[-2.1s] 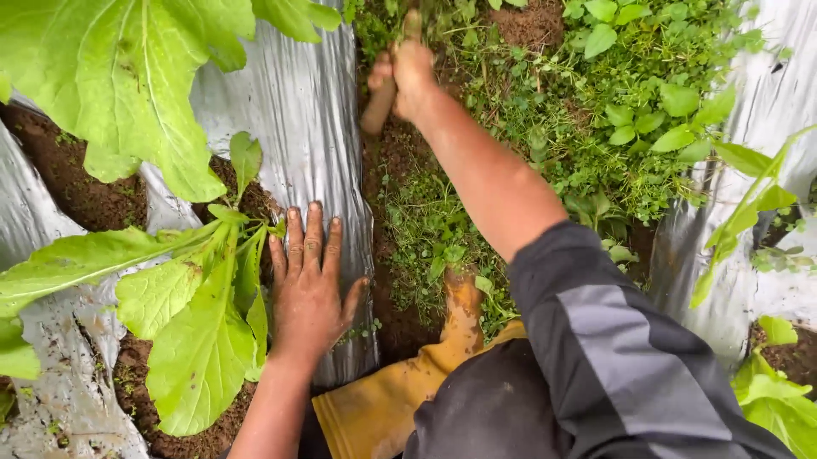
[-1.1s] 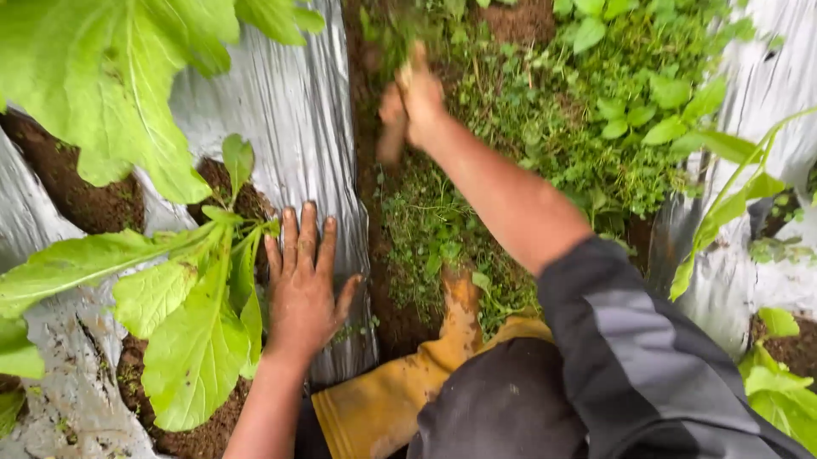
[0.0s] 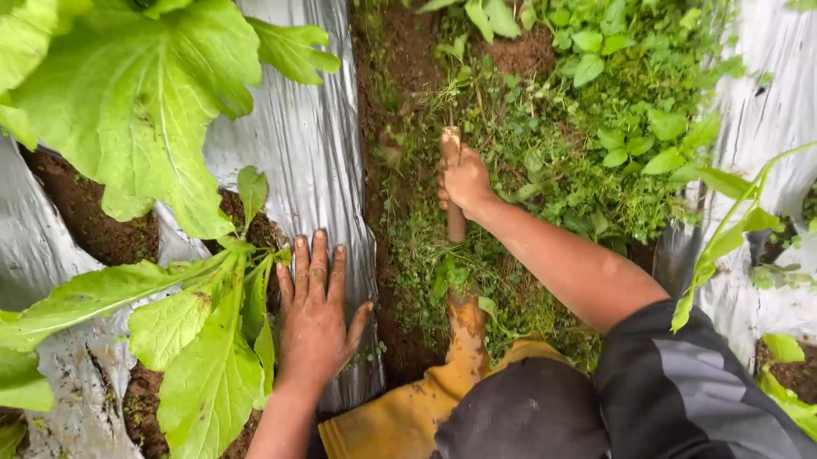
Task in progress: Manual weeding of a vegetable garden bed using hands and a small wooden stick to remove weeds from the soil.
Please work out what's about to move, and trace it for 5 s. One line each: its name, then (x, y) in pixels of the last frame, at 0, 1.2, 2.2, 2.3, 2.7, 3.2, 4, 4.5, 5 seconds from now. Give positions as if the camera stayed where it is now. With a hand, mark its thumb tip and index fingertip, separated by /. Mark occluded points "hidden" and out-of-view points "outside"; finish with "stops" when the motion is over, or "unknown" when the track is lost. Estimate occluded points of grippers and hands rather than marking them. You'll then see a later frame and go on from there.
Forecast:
small hand hoe with wooden handle: (451, 143) (439, 152) (388, 51) (395, 100) (407, 38) (441, 44) (469, 102) (488, 207) (589, 263)
left hand: (373, 299)/(341, 243) (373, 299)/(342, 243) (372, 300)/(341, 242) (370, 300)/(339, 242) (373, 300)/(341, 243) (374, 301)/(341, 244) (373, 305)/(344, 251) (371, 305)/(347, 252) (443, 315)/(433, 283)
right hand: (445, 156)/(441, 160) (443, 121)/(427, 156) (399, 31)/(376, 57) (404, 70)/(386, 108) (410, 25)/(395, 40) (450, 29)/(429, 61) (464, 96)/(458, 126) (490, 217)/(492, 232) (584, 267)/(577, 267)

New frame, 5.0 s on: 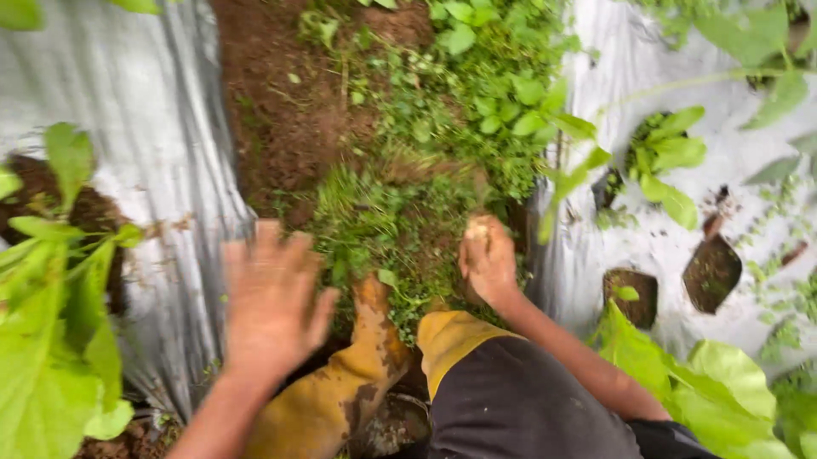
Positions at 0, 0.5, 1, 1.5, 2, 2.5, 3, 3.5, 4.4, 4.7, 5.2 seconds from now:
small hand hoe with wooden handle: (476, 227) (682, 189) (514, 211) (637, 214) (627, 187) (631, 190) (611, 220) (618, 212) (600, 186) (605, 199) (486, 198)
left hand: (341, 288)/(327, 256) (518, 186)/(525, 154) (427, 163)/(427, 164) (543, 128)/(515, 96) (488, 131)/(490, 131) (478, 115)/(464, 90) (519, 100)/(511, 51) (420, 124)/(420, 123) (443, 195)/(469, 151) (510, 191)/(516, 182) (427, 203)/(430, 195)
right hand: (472, 230)/(467, 232) (662, 216)/(645, 187) (503, 217)/(517, 212) (576, 227)/(588, 215) (600, 195)/(591, 189) (612, 206)/(604, 208) (588, 230)/(597, 218) (592, 237)/(606, 220) (578, 203)/(573, 205) (553, 193)/(556, 193) (495, 213)/(494, 204)

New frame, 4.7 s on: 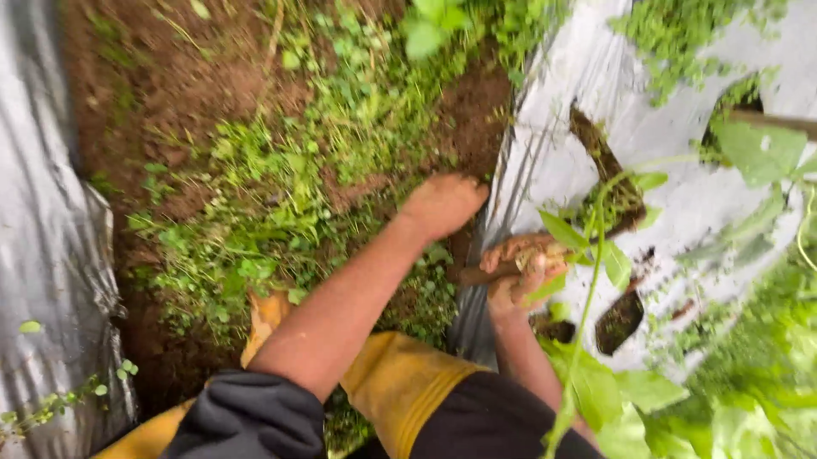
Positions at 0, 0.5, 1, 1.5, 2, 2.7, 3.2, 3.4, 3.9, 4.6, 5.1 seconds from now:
small hand hoe with wooden handle: (562, 252) (435, 225) (449, 239) stops
left hand: (463, 214)/(471, 206) (370, 213)/(375, 203) (361, 294)/(346, 246) stops
right hand: (512, 235)/(514, 234) (450, 248)/(450, 238) (534, 277)/(543, 262) (616, 289)/(603, 293) (549, 274)/(574, 238) (547, 248)/(546, 241) (593, 317)/(576, 314) (522, 295)/(511, 275) (653, 276)/(654, 263) (663, 240)/(666, 242) (633, 217)/(623, 199)

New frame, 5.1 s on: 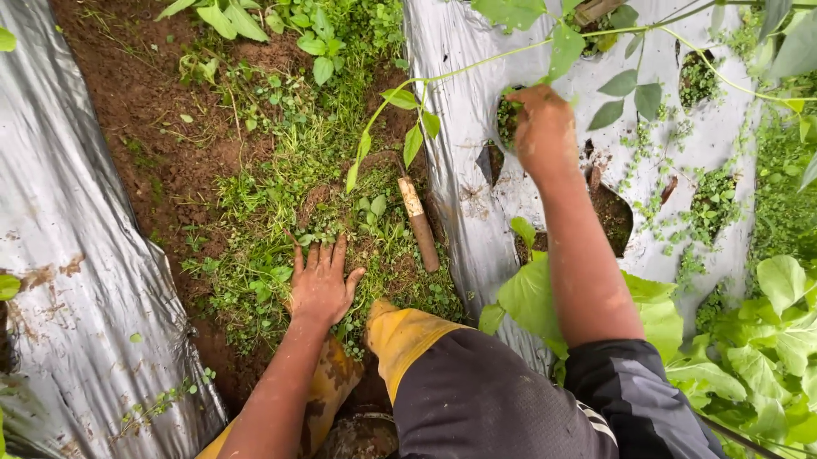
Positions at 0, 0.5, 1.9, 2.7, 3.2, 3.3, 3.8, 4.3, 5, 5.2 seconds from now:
right hand: (525, 113)/(510, 104) (508, 110)/(522, 95) (528, 120)/(527, 123) (518, 133)/(510, 132) (496, 142)/(481, 131) (516, 114)/(517, 102) (509, 107)/(511, 109) (496, 12)/outside (473, 1)/outside outside

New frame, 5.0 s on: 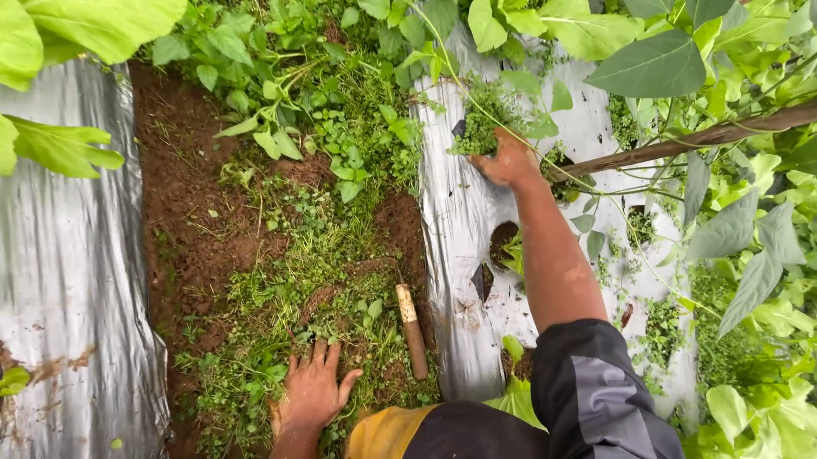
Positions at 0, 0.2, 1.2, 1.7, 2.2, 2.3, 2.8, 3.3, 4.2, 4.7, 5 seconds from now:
clump of small-leaved green weeds: (492, 115) (493, 110) (490, 104) (485, 105) (478, 98) (480, 98) (380, 217) hidden hidden hidden hidden
right hand: (469, 153)/(492, 128) (483, 147)/(494, 136) (491, 121)/(488, 125) (495, 111)/(509, 88) (499, 110)/(489, 113) (484, 115)/(487, 115) (400, 212)/(370, 204) (501, 139)/(506, 116) (464, 153)/(467, 126) (481, 139)/(479, 135) (468, 146)/(472, 133)

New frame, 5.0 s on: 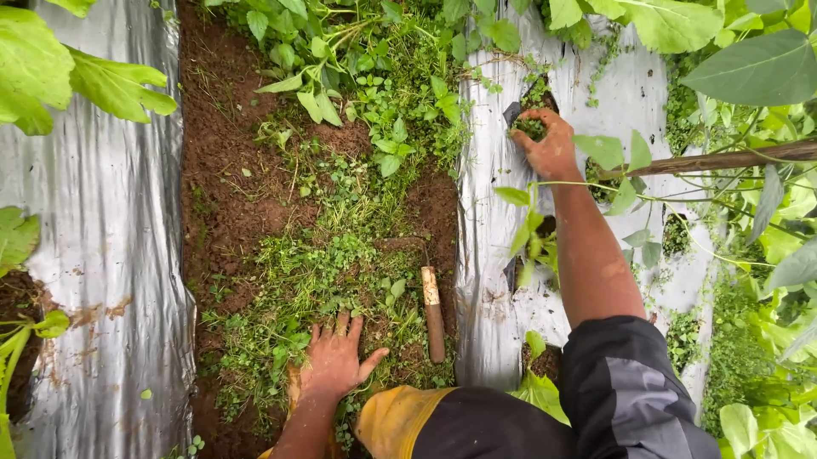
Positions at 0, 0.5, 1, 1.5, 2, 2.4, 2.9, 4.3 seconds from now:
right hand: (516, 131)/(522, 118) (523, 118)/(524, 114) (508, 123)/(495, 114) (531, 123)/(527, 119) (571, 146)/(566, 146) (544, 165)/(544, 153) (536, 147)/(519, 122) (557, 102)/(555, 90)

